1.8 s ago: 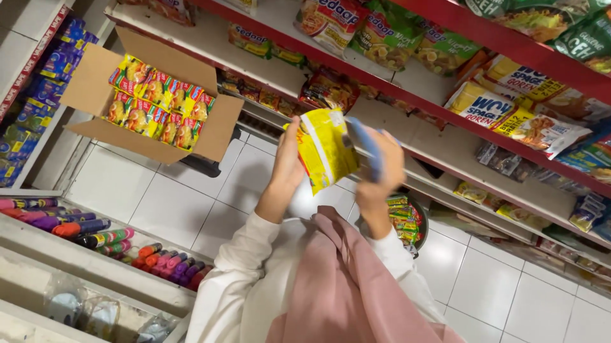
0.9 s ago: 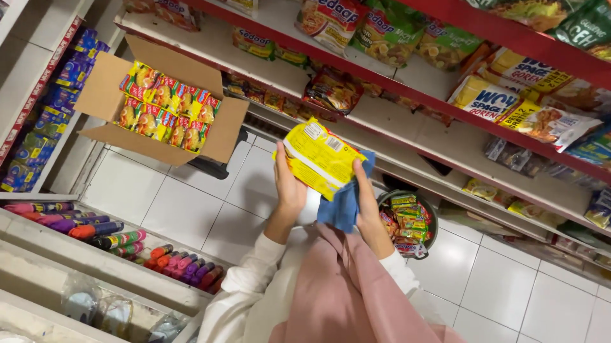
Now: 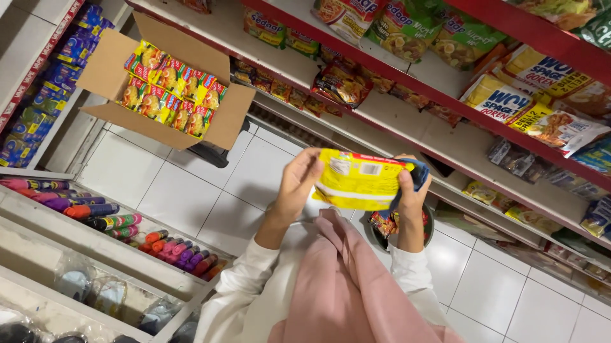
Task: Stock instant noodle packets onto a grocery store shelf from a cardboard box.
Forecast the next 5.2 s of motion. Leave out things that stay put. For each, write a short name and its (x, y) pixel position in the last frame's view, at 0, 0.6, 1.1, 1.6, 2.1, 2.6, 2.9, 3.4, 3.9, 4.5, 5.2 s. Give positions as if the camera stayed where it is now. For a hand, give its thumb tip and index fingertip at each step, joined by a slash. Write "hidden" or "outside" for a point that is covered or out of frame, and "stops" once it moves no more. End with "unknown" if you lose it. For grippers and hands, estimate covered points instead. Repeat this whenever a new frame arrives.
yellow Indomie noodle packet: (361, 180) (350, 178) (358, 160) (355, 172) (347, 191) (340, 169) (324, 182) (325, 183) (331, 166) (327, 161) (323, 182)
blue cloth: (412, 177) (402, 181) (342, 182) (363, 191) (392, 178) (377, 201) (359, 213) (350, 180) (354, 182) (344, 204) (348, 170)
left hand: (321, 164)/(328, 157) (312, 157)/(336, 141) (326, 176)/(336, 150) (336, 186)/(339, 155) (305, 190)/(313, 154) (293, 159)/(297, 141) (305, 150)/(340, 155) (312, 162)/(321, 158) (320, 160)/(340, 155) (297, 141)/(317, 147) (312, 149)/(322, 144)
right hand: (400, 174)/(395, 163) (418, 163)/(398, 152) (339, 180)/(346, 167) (360, 180)/(367, 169) (404, 151)/(392, 144) (362, 189)/(361, 179) (355, 221)/(339, 202) (344, 190)/(349, 159) (334, 201)/(328, 168) (320, 223)/(314, 196) (357, 179)/(346, 155)

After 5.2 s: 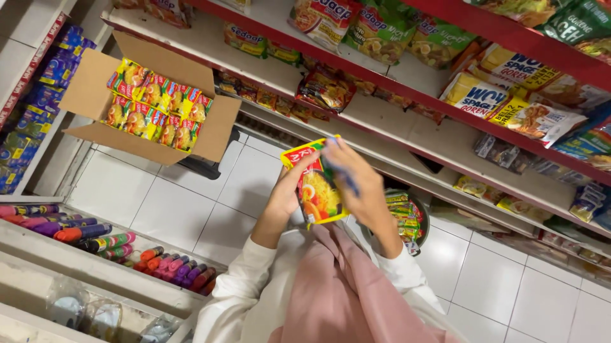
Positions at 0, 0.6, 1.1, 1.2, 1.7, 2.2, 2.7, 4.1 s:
yellow Indomie noodle packet: (317, 184) (276, 153) (323, 179) (326, 178) (313, 165) (311, 166) (315, 161) (294, 161)
blue cloth: (340, 170) (363, 203) (343, 182) (341, 181) (343, 190) (385, 185) (327, 192) (411, 221)
left hand: (304, 151)/(313, 147) (253, 140)/(257, 134) (314, 190)/(307, 168) (311, 188)/(305, 168) (288, 157)/(315, 151) (291, 157)/(320, 137) (288, 155)/(318, 135) (263, 149)/(291, 131)
right hand: (349, 178)/(337, 155) (379, 186)/(372, 181) (363, 169)/(344, 150) (363, 165)/(346, 145) (351, 183)/(343, 172) (405, 190)/(393, 165) (303, 213)/(302, 181) (444, 219)/(422, 201)

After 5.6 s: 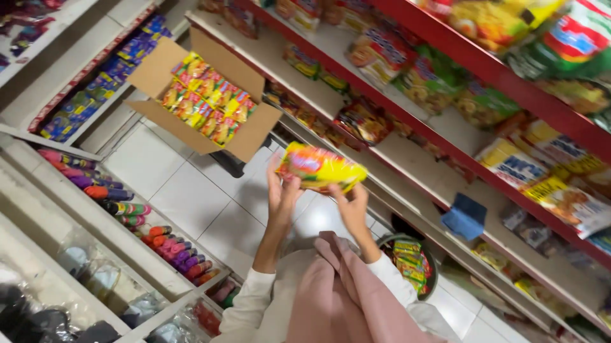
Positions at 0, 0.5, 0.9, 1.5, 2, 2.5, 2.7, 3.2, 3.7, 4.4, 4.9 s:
yellow Indomie noodle packet: (321, 170) (258, 140) (263, 105) outside outside outside outside outside outside stops
left hand: (282, 178)/(274, 158) (236, 142)/(241, 148) (227, 100)/(245, 82) outside outside outside outside outside outside outside outside
right hand: (330, 188)/(333, 178) (284, 154)/(287, 145) (288, 137)/(306, 114) (345, 52)/(341, 15) (370, 58)/(388, 32) (372, 15)/outside outside outside outside (426, 1)/outside unknown

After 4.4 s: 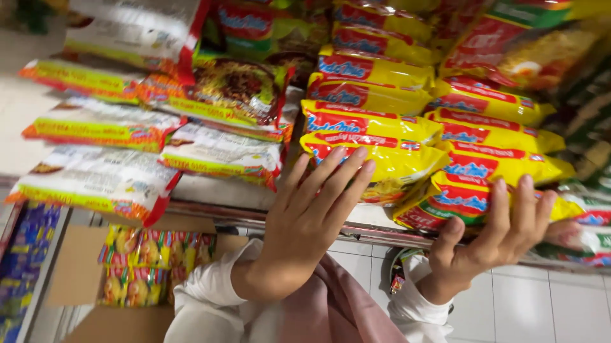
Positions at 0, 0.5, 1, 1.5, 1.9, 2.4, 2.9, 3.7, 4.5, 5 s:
yellow Indomie noodle packet: (175, 261) (175, 261) (175, 261) (175, 261) (175, 261) (202, 249) (151, 262) (132, 265) (100, 294) (94, 300)
left hand: (346, 198)/(362, 159) (345, 203)/(351, 179) (189, 319)/(175, 327) outside (151, 251)/(159, 255) (218, 252)/(200, 239) (162, 265)/(162, 252) (121, 279)/(134, 273) (73, 295)/(99, 292) (71, 296)/(86, 294)

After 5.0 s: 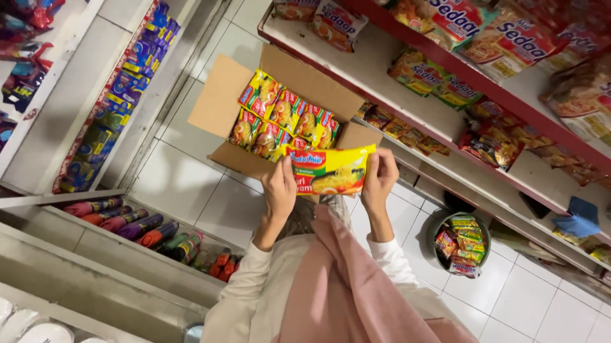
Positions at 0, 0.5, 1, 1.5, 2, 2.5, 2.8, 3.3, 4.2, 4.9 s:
yellow Indomie noodle packet: (327, 171) (341, 177) (366, 192) (597, 276) outside outside outside outside outside outside
left hand: (289, 160)/(292, 165) (296, 164)/(286, 166) (338, 174)/(323, 174) (505, 236)/(496, 227) outside outside outside outside outside outside
right hand: (374, 155)/(369, 156) (378, 158)/(369, 158) (343, 204)/(363, 159) (521, 266)/(555, 240) outside outside outside outside outside outside

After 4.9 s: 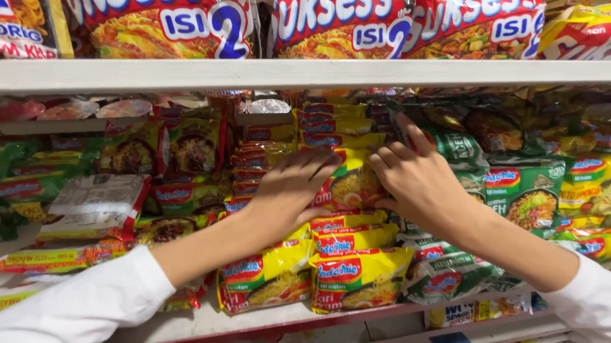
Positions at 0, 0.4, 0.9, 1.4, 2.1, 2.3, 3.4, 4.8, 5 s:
left hand: (331, 219)/(336, 160) (327, 228)/(325, 179) outside unknown
right hand: (379, 206)/(371, 156) (397, 261)/(390, 210) (340, 275)/(348, 245) (340, 252)/(347, 252) outside outside outside outside outside

